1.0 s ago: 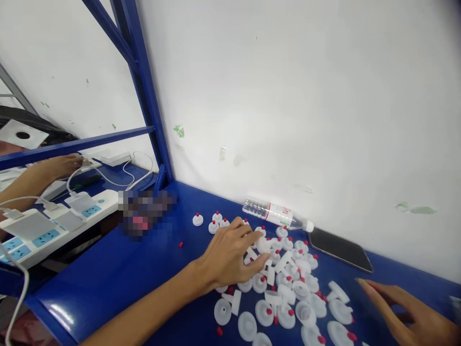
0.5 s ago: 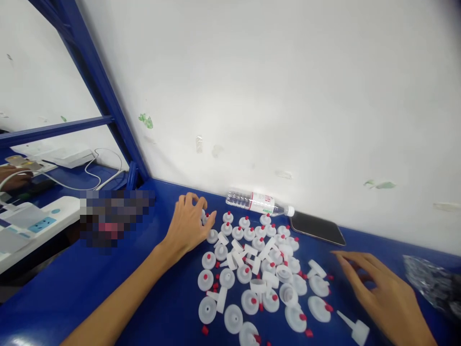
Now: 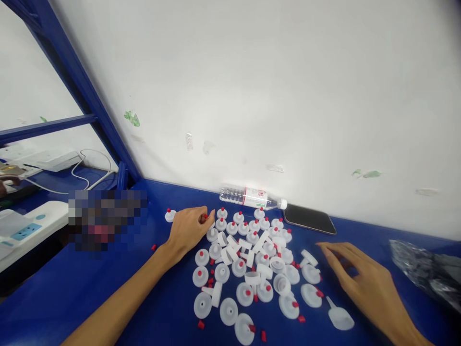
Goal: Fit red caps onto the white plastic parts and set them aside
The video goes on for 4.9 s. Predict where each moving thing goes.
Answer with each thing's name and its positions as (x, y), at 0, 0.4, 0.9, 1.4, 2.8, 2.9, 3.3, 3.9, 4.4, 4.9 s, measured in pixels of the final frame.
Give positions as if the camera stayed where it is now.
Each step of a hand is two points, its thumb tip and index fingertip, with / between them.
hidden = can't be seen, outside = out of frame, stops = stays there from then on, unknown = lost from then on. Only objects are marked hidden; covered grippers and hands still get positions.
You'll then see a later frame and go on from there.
left hand: (212, 212)/(202, 225) (213, 207)/(205, 217) (215, 211)/(211, 217) (231, 239)/(236, 234) (250, 283)/(244, 287) (251, 280)/(245, 284) (251, 267)/(254, 270) (241, 252)/(248, 254) (241, 253)/(246, 257) (239, 251)/(245, 252)
right hand: (325, 253)/(319, 245) (324, 252)/(318, 247) (314, 257)/(303, 249) (283, 309)/(273, 263) (288, 286)/(273, 261) (286, 288)/(269, 262) (280, 274)/(263, 259) (280, 261)/(271, 257) (267, 283)/(254, 270) (274, 291)/(251, 279)

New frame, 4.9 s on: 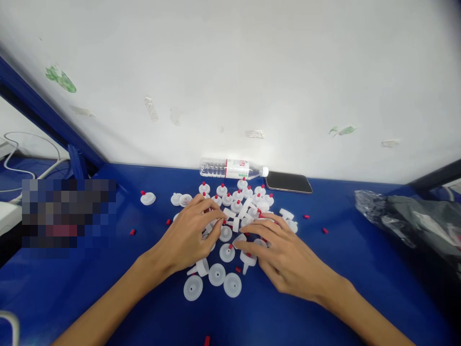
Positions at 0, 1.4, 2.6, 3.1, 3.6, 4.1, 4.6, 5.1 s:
left hand: (221, 221)/(227, 222) (222, 229)/(230, 228) (229, 240)/(233, 238) (218, 211)/(222, 216) (214, 208)/(222, 202) (214, 209)/(214, 212) (212, 204)/(217, 203) (233, 197)/(231, 195)
right hand: (256, 250)/(235, 244) (249, 251)/(236, 229) (251, 241)/(244, 236) (272, 216)/(257, 208) (269, 218)/(260, 216) (265, 197)/(261, 191) (264, 194)/(260, 194) (257, 204)/(258, 208)

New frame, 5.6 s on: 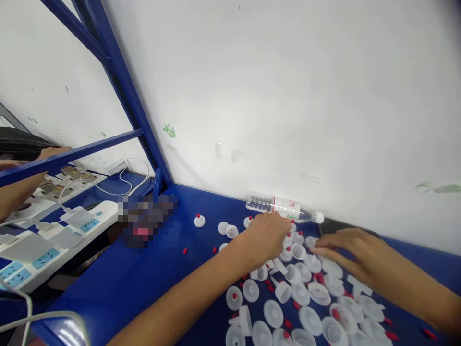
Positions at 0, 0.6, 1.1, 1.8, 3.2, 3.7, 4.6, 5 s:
left hand: (276, 233)/(279, 238) (274, 234)/(284, 240) (257, 221)/(262, 216) (260, 218)/(254, 221) (272, 220)/(272, 221) (279, 220)/(269, 226) (227, 222)/(228, 214) unknown
right hand: (318, 247)/(313, 248) (312, 244)/(310, 250) (303, 231)/(294, 226) (309, 238)/(314, 243) (291, 236)/(291, 233) (288, 237)/(299, 249) (307, 227)/(295, 232) (299, 224)/(300, 238)

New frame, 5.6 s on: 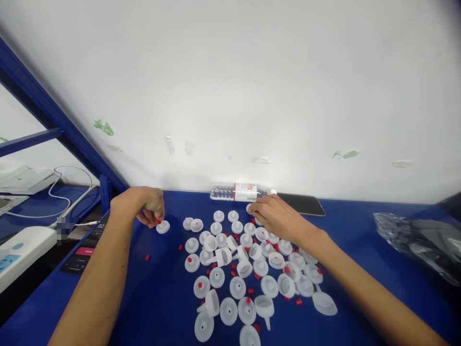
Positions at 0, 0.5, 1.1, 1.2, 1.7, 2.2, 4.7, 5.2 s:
left hand: (169, 218)/(163, 222) (170, 212)/(167, 208) (176, 222)/(173, 224) (175, 227)/(174, 228) (194, 272)/(195, 253) (197, 280)/(196, 255) unknown
right hand: (258, 211)/(253, 217) (253, 215)/(254, 216) (310, 282)/(297, 273) (320, 304)/(303, 289) (347, 327)/(330, 312) (345, 328)/(331, 313) (255, 271)/(254, 265) (240, 275)/(226, 261)

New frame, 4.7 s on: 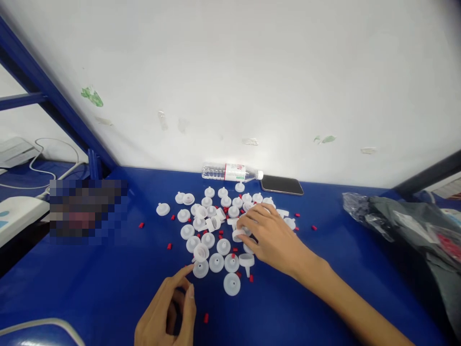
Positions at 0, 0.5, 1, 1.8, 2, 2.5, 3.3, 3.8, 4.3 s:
white plastic nozzle lid: (163, 209) (163, 209) (163, 209) (163, 209) (163, 209) (163, 209) (163, 209) (177, 156) (161, 210)
right hand: (238, 234)/(237, 230) (224, 235)/(213, 225) (292, 226)/(289, 201) (287, 223)/(283, 205) (295, 222)/(287, 202) (290, 222)/(289, 204) (285, 206)/(275, 188) (308, 196)/(288, 193) (311, 196)/(295, 200)

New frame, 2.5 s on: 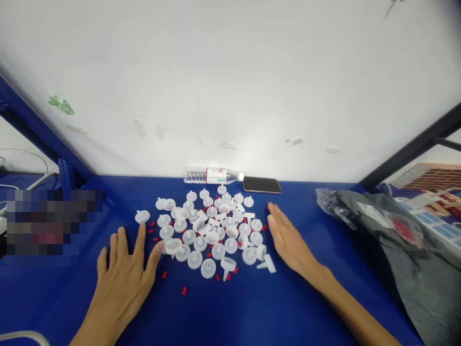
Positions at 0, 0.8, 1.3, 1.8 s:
white plastic nozzle lid: (142, 216) (142, 216) (153, 163) (142, 218)
left hand: (154, 246)/(141, 226) (150, 248)/(143, 226) (155, 153)/(155, 152) (139, 170)/(133, 171)
right hand: (268, 220)/(269, 203) (260, 204)/(252, 189) (281, 194)/(265, 192) (284, 194)/(272, 199)

